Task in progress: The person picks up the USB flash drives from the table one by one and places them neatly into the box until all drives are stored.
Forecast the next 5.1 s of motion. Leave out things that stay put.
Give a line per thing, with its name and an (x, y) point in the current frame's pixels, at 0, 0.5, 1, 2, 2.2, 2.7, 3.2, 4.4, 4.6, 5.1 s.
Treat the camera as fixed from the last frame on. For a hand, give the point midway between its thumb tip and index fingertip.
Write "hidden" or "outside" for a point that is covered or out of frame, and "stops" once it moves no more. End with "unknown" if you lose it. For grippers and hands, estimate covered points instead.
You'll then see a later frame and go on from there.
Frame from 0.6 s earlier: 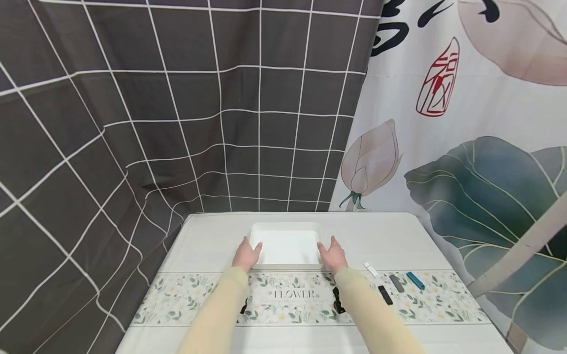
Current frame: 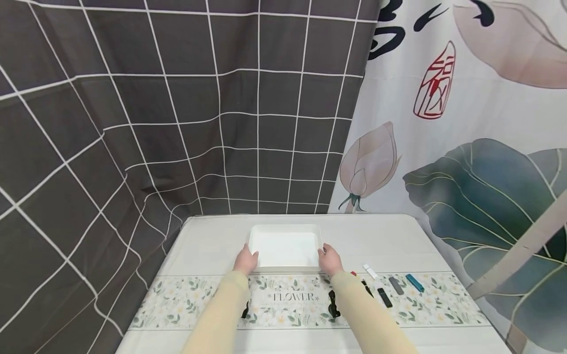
white rectangular tray: (285, 248) (285, 248) (284, 248) (285, 251) (285, 253) (286, 257) (287, 262) (289, 276) stops
left hand: (253, 249) (253, 250) (251, 251) (251, 254) (251, 256) (250, 261) (249, 264) (250, 278) stops
right hand: (327, 248) (327, 248) (327, 249) (329, 253) (330, 255) (332, 261) (333, 265) (337, 280) stops

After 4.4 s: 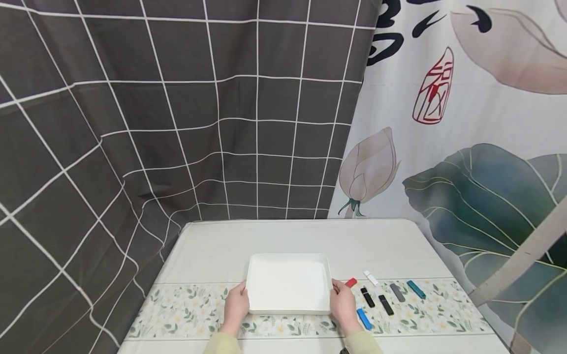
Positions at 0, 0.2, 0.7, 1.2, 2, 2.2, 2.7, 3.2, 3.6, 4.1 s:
right hand: (338, 287) (338, 287) (339, 289) (339, 288) (339, 288) (339, 288) (339, 288) (344, 285) (359, 291) (363, 310)

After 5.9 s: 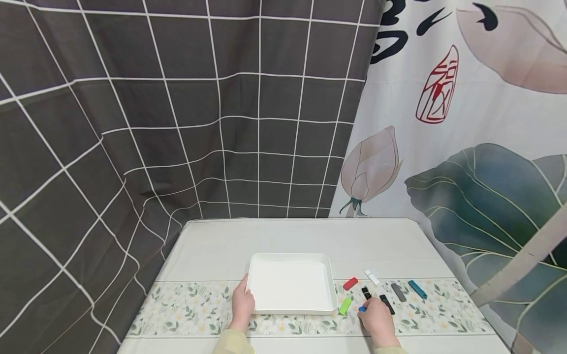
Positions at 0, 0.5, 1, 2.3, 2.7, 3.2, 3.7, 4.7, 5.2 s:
bright blue USB flash drive: (362, 310) (363, 307) (363, 304) (356, 290) (352, 286) (345, 281) (340, 278) (323, 276) (318, 276)
right hand: (368, 316) (368, 314) (366, 310) (359, 294) (355, 290) (349, 285) (343, 282) (326, 279) (321, 279)

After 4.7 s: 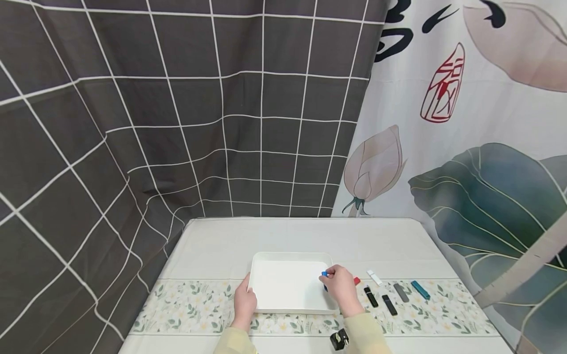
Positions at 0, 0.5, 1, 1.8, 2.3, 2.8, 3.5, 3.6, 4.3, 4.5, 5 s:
bright blue USB flash drive: (325, 275) (320, 275) (316, 276) (306, 280) (293, 280) (282, 281) (273, 283) (271, 284) (260, 292) stops
right hand: (329, 278) (323, 279) (319, 279) (308, 282) (294, 282) (282, 282) (274, 285) (273, 286) (271, 291) (266, 291) (262, 295)

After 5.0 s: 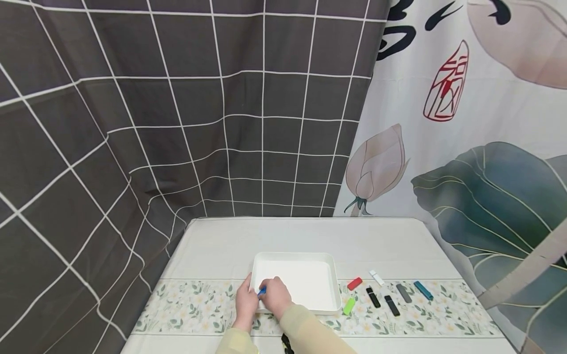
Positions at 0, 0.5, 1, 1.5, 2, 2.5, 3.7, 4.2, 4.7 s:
right hand: (264, 295) (265, 294) (265, 293) (268, 288) (276, 283) (286, 279) (313, 271) (332, 271) (351, 277)

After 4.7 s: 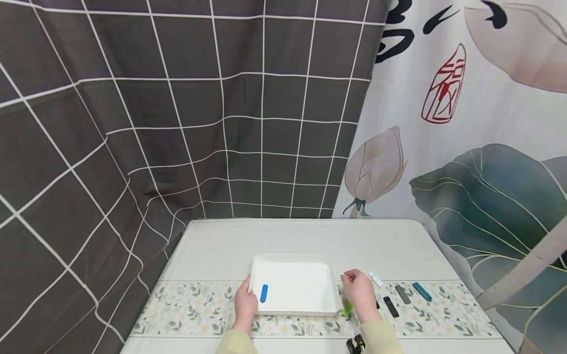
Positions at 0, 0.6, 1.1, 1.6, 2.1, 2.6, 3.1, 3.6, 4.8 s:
lime green USB flash drive: (347, 309) (347, 309) hidden hidden hidden hidden hidden hidden (355, 284)
right hand: (350, 279) (358, 296) (356, 300) (357, 303) (358, 304) (359, 303) (360, 302) (360, 299) (358, 289)

